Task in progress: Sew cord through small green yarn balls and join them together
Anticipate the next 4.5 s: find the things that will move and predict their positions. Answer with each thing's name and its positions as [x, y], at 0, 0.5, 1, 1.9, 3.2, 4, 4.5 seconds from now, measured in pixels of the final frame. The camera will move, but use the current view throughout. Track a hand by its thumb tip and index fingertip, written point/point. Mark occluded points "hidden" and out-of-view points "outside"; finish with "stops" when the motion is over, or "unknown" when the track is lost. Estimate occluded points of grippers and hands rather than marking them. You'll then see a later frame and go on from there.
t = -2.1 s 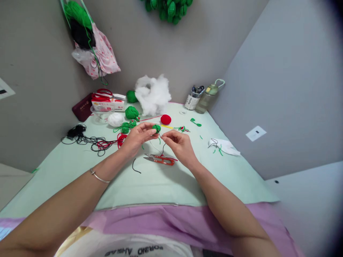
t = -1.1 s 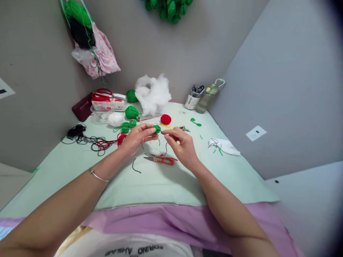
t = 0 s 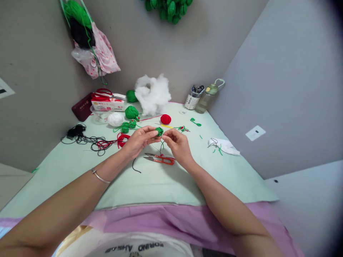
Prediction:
small green yarn ball: [159, 132] [159, 135] [158, 140] [159, 140] [160, 143] [160, 140] [153, 135]
short black yarn strand: [161, 147] [161, 147] [164, 145] hidden [167, 147] [162, 141] [159, 138]
left hand: [160, 132]/[158, 132] [162, 137]/[158, 133] [162, 144]/[158, 139] [159, 144]/[160, 140] [164, 148]/[163, 144] [163, 140]/[161, 140] [157, 136]/[154, 133]
right hand: [162, 136]/[164, 139] [163, 135]/[164, 137] [169, 130]/[169, 135] [164, 142]/[165, 143] [169, 129]/[165, 132] [165, 139]/[163, 140] [165, 139]/[163, 142]

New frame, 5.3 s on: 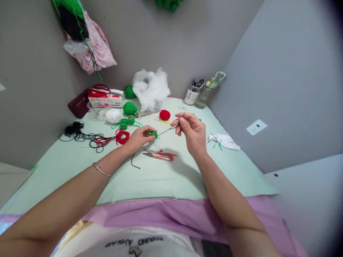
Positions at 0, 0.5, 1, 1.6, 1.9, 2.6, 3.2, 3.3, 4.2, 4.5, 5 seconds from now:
short black yarn strand: [167, 130] [163, 142] [162, 141] [162, 136] [165, 137] [166, 138] [160, 133] [160, 133] [161, 139] [162, 140] [164, 142]
thin sewing needle: [182, 116] [159, 134] [159, 134] [161, 131] [162, 131] [162, 132] hidden hidden hidden hidden hidden
left hand: [157, 138]/[157, 133] [157, 132]/[156, 125] [158, 133]/[155, 125] [158, 133]/[156, 126] [157, 139]/[158, 134] [159, 135]/[157, 127] [158, 135]/[156, 127] [159, 135]/[156, 127] [161, 136]/[157, 129] [160, 137]/[157, 131] [163, 142]/[161, 137]
right hand: [181, 117]/[177, 117] [162, 134]/[161, 136] [162, 136]/[160, 137] [164, 130]/[164, 132] [168, 126]/[167, 129] [166, 130]/[166, 134] [164, 134]/[162, 137] [164, 135]/[162, 138] [159, 134]/[163, 137] [161, 132]/[163, 134] [163, 132]/[162, 135]

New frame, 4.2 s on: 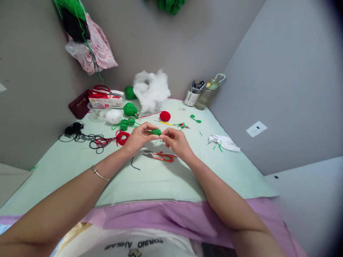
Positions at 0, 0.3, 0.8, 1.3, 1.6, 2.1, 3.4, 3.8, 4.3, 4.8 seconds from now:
small green yarn ball: [156, 133] [157, 134] [159, 139] [159, 138] [160, 138] [161, 137] [159, 136] [161, 139] [161, 139] [160, 135]
short black yarn strand: [161, 140] [162, 141] [164, 143] [164, 142] [164, 143] [173, 135] [164, 138] stops
thin sewing needle: hidden hidden hidden hidden hidden [182, 120] [165, 136] stops
left hand: [161, 137]/[157, 130] [160, 139]/[158, 132] [164, 144]/[161, 138] [164, 144]/[162, 138] [164, 143]/[163, 137] [162, 142]/[165, 136] [161, 140]/[161, 133] [162, 140]/[166, 136] [163, 141]/[167, 136] [163, 140]/[164, 132]
right hand: [159, 136]/[163, 139] [161, 133]/[163, 135] [163, 134]/[162, 136] [163, 130]/[163, 133] [164, 127]/[167, 132] [181, 118]/[181, 121] [169, 135]/[166, 137] [170, 135]/[168, 137] [171, 136]/[168, 138] [168, 135]/[166, 135]

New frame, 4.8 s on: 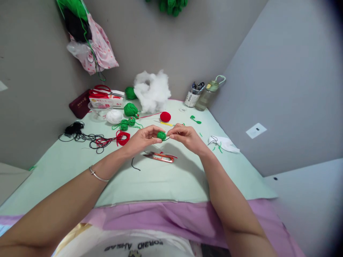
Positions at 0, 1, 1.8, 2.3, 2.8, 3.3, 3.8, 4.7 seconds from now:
short black yarn strand: [167, 139] hidden [170, 133] [164, 134] [173, 146] [172, 145] [170, 144] hidden
left hand: [164, 141]/[165, 133] [163, 142]/[163, 137] [162, 141]/[163, 134] [160, 138]/[160, 130] [162, 140]/[162, 132] [162, 140]/[163, 132] [163, 139]/[161, 130] [163, 144]/[162, 141]
right hand: [169, 135]/[167, 136] [163, 137]/[161, 139] [176, 124]/[176, 128] [169, 134]/[165, 137] [168, 136]/[166, 139] [166, 137]/[165, 138] [165, 136]/[167, 137] [163, 139]/[161, 140]

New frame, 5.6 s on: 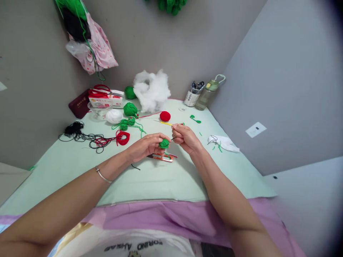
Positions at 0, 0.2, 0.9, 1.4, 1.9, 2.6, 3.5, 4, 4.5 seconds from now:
small green yarn ball: [164, 144] [165, 142] [154, 128] [150, 126] [156, 131] [160, 137] [157, 137] [128, 124] [126, 120]
short black yarn strand: [173, 139] [172, 139] [161, 135] [159, 130] [158, 126] [161, 131] [156, 128] [150, 131] [149, 131]
orange thread snips: [161, 158] [161, 158] [161, 158] [157, 152] [169, 132] [168, 135] [164, 137] [163, 137] hidden
left hand: [165, 139]/[170, 141] [167, 144]/[169, 141] [154, 127]/[157, 125] [153, 129]/[153, 122] [157, 135]/[161, 124] [161, 141]/[166, 127] [160, 131]/[158, 135] [131, 111]/[132, 123] [134, 118]/[136, 123]
right hand: [171, 125]/[176, 130] [172, 125]/[178, 129] [167, 132]/[168, 130] [162, 151]/[160, 155] [169, 128]/[168, 138] [167, 132]/[169, 141] [162, 136]/[162, 137] [164, 140]/[165, 138] [157, 135]/[155, 138]

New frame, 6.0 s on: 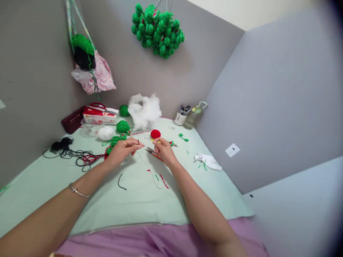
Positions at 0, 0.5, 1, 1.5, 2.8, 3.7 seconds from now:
short black yarn strand: [146, 139] [155, 141] [164, 143] [186, 158] stops
joined pair of small green yarn balls: [118, 139] [118, 139] [118, 139] [118, 139] [118, 139] [127, 137]
short green yarn strand: [184, 138] [184, 138] [184, 138] [184, 138] [180, 135] [177, 145]
left hand: [143, 146]/[143, 148] [149, 157]/[151, 159] [143, 150]/[143, 152] [120, 131]/[121, 132] [111, 127]/[117, 126] [131, 140]/[131, 135]
right hand: [153, 142]/[155, 143] [142, 157]/[143, 156] [172, 142]/[174, 144] [183, 147]/[182, 146] [179, 137]/[178, 138] [180, 145]/[179, 145]

